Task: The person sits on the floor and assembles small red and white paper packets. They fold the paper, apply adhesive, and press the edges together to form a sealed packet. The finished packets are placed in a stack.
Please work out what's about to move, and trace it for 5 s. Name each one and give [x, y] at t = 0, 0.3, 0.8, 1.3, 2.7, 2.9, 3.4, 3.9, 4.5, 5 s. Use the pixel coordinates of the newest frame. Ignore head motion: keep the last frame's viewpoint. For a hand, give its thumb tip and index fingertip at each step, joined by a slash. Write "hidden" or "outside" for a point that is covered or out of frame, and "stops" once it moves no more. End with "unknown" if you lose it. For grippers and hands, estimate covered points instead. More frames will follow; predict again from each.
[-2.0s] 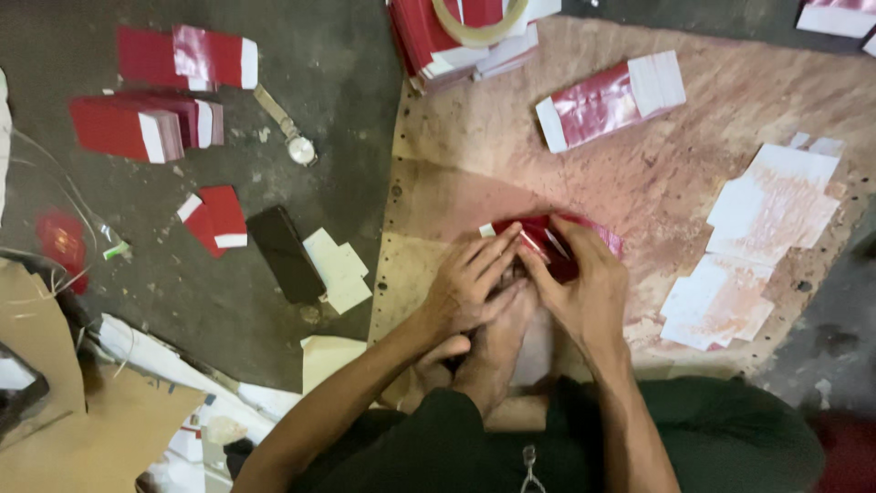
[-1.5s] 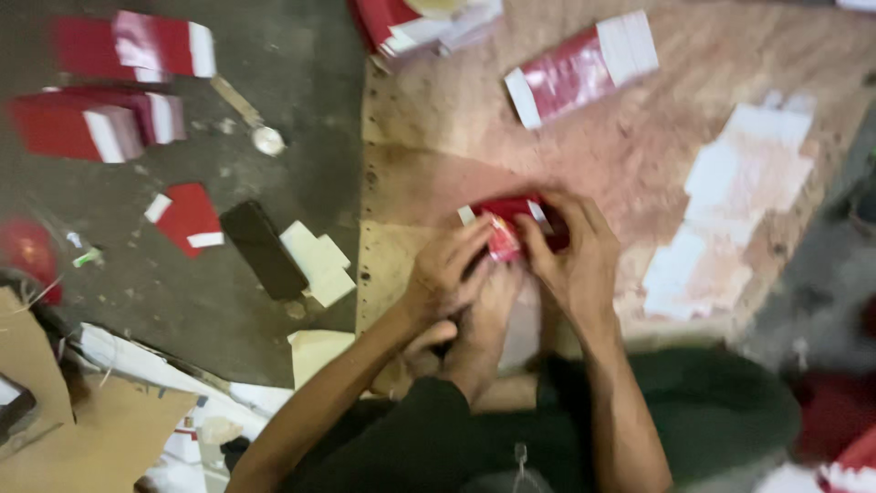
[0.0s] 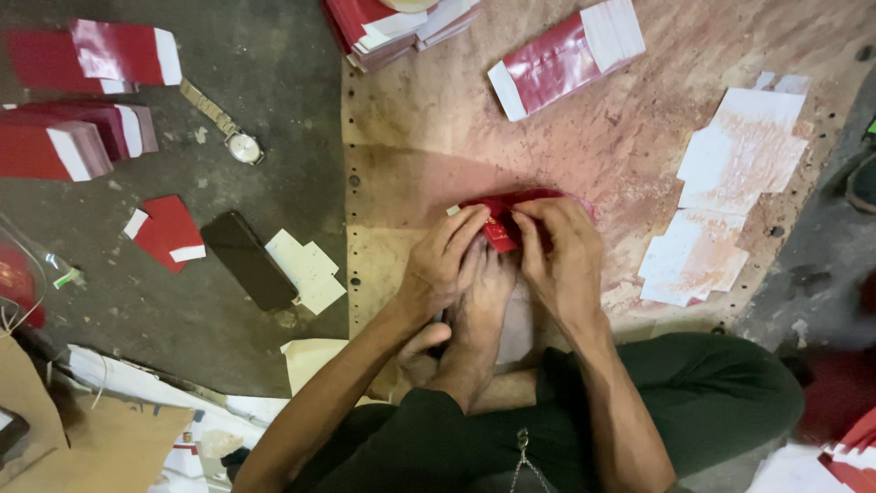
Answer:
stack of folded red paper packets: [515, 222] [519, 219] [503, 230] [512, 221] [562, 225] [570, 214] [589, 217] stops
stack of red paper blanks with white flaps: [565, 59] [565, 59] [565, 59] [565, 59] [565, 59] [565, 59] [565, 59] [600, 57] [525, 248] [528, 261]
left hand: [479, 245]/[487, 215] [480, 249]/[487, 217] [471, 249]/[483, 221] [472, 247]/[482, 222] [554, 299]/[568, 250] [554, 242]/[565, 201] [563, 76]/[554, 18] [564, 41]/[556, 28] [516, 246]/[516, 215] [491, 264]/[521, 237]
right hand: [515, 222]/[524, 207] [509, 226]/[520, 215] [518, 217]/[540, 193] [513, 220]/[534, 195] [603, 175]/[594, 184] [662, 175]/[704, 159] [633, 119]/[626, 62] [626, 145]/[653, 95] [545, 253]/[551, 248] [531, 261]/[543, 261]

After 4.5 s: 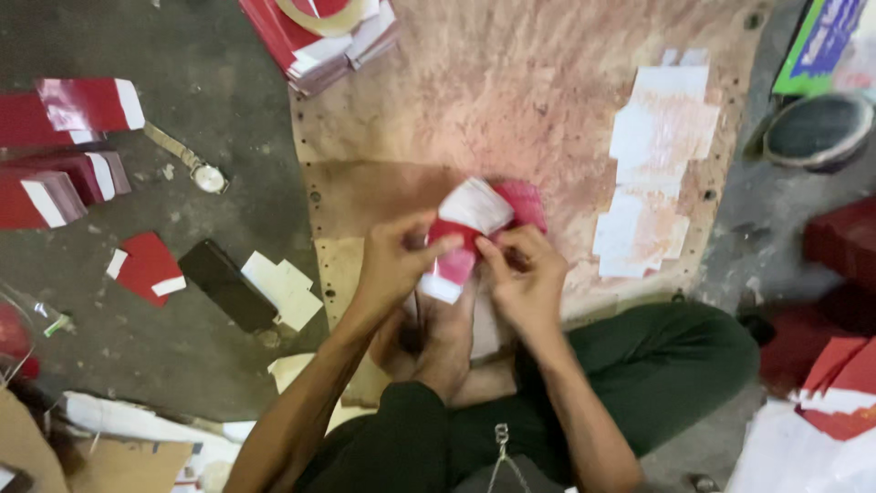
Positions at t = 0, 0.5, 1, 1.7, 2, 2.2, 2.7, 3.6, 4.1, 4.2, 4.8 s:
stack of folded red paper packets: [517, 205] [517, 205] [517, 205] [486, 203] [477, 216] [477, 214] [483, 204] [472, 229] [475, 229] [472, 198] [476, 219]
stack of red paper blanks with white flaps: [460, 240] [469, 252] [471, 218] hidden hidden hidden hidden hidden hidden hidden hidden
left hand: [457, 239]/[454, 210] [439, 261]/[461, 230] [455, 223]/[469, 193] [449, 262]/[463, 226] [442, 270]/[463, 232] [445, 268]/[461, 229] [454, 266]/[462, 219] [447, 268]/[455, 229] stops
right hand: [485, 242]/[491, 237] [480, 252]/[490, 251] [490, 240]/[508, 240] [523, 216]/[522, 203] [503, 225]/[525, 209] [503, 223]/[520, 202] [497, 221]/[514, 203] [496, 221]/[513, 196] [483, 234]/[502, 214] [485, 231]/[509, 208] [487, 219]/[510, 194]

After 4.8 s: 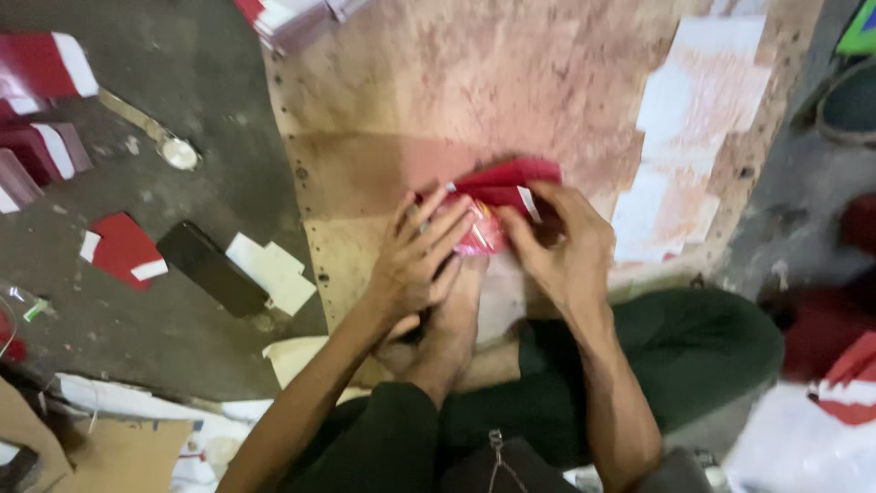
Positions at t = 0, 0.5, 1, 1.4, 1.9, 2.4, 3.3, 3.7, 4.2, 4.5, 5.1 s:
stack of folded red paper packets: [495, 203] [494, 205] [492, 186] [480, 206] [488, 205] [484, 190] [489, 201] [488, 174] [488, 183] [491, 198] [493, 191]
right hand: [507, 199]/[533, 171] [501, 209]/[521, 182] [499, 214]/[524, 183] [513, 202]/[532, 180] [487, 212]/[526, 159] [501, 213]/[519, 183] [506, 191]/[527, 166] [491, 194]/[508, 168] [491, 196]/[506, 173] [492, 191]/[504, 164] [501, 201]/[512, 179]

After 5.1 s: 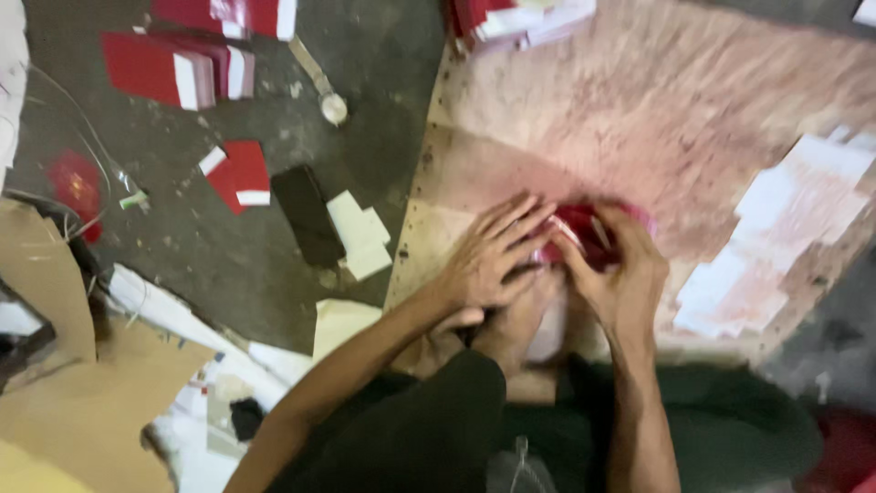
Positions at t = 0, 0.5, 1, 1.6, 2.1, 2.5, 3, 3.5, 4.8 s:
left hand: [540, 280]/[559, 234] [538, 273]/[555, 223] [534, 267]/[552, 220] [537, 268]/[553, 222] [538, 269]/[552, 225] [535, 269]/[547, 224] [531, 263]/[542, 226] [530, 263]/[540, 229] [528, 254]/[536, 223]
right hand: [592, 243]/[608, 227] [589, 227]/[609, 208] [593, 222]/[608, 205] [595, 219]/[609, 204] [588, 218]/[610, 197] [587, 218]/[603, 203] [569, 224]/[593, 200] [573, 224]/[590, 204] [560, 219]/[580, 195]

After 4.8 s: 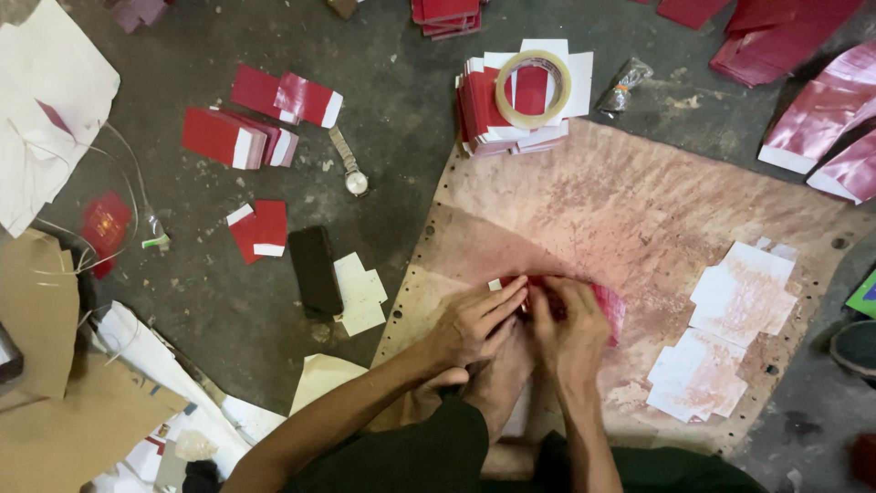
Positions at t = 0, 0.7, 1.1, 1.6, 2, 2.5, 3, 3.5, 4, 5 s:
stack of folded red paper packets: [564, 304] [567, 284] [561, 312] [563, 310] [579, 304] [569, 304] [583, 309] [571, 305] [579, 334] [573, 305]
left hand: [513, 322]/[521, 295] [502, 299]/[518, 272] [512, 320]/[524, 305] [506, 323]/[514, 319] [532, 309]/[545, 275] [544, 361]/[559, 311] [553, 330]/[563, 290] [569, 314]/[589, 276] [565, 327]/[571, 316] [557, 325]/[581, 292]
right hand: [541, 293]/[558, 275] [520, 287]/[549, 258] [546, 298]/[562, 280] [542, 294]/[553, 282] [547, 314]/[560, 288] [579, 316]/[601, 301] [605, 318]/[631, 315] [583, 315]/[619, 289] [597, 311]/[612, 291] [639, 328]/[700, 323]

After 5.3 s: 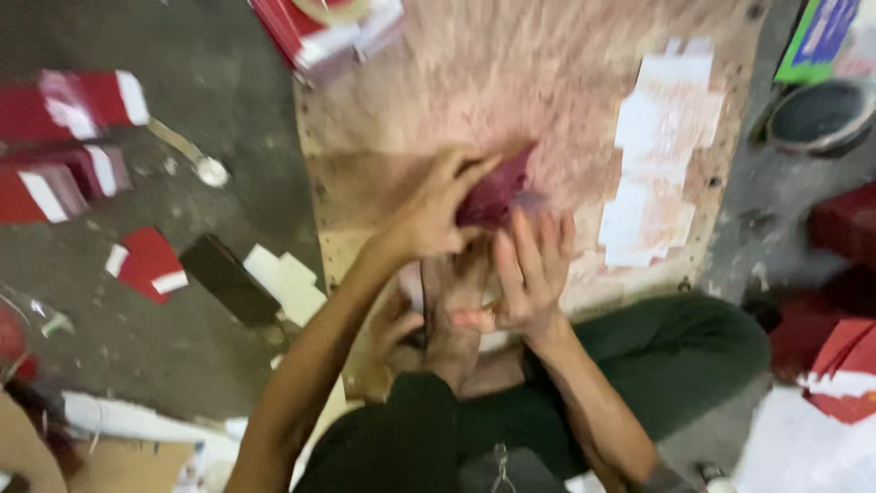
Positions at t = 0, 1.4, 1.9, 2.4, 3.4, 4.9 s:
stack of folded red paper packets: [495, 190] [504, 246] [485, 195] [475, 188] [488, 210] [455, 202]
left hand: [480, 228]/[502, 156] [528, 276]/[491, 250] [461, 208]/[462, 183] [484, 209]/[472, 159] [484, 211]/[498, 196] [481, 227]/[432, 153]
right hand: [448, 280]/[497, 192] [576, 204]/[524, 239] [455, 281]/[501, 202] [489, 218]/[557, 153] [506, 215]/[530, 180] [534, 216]/[489, 153]

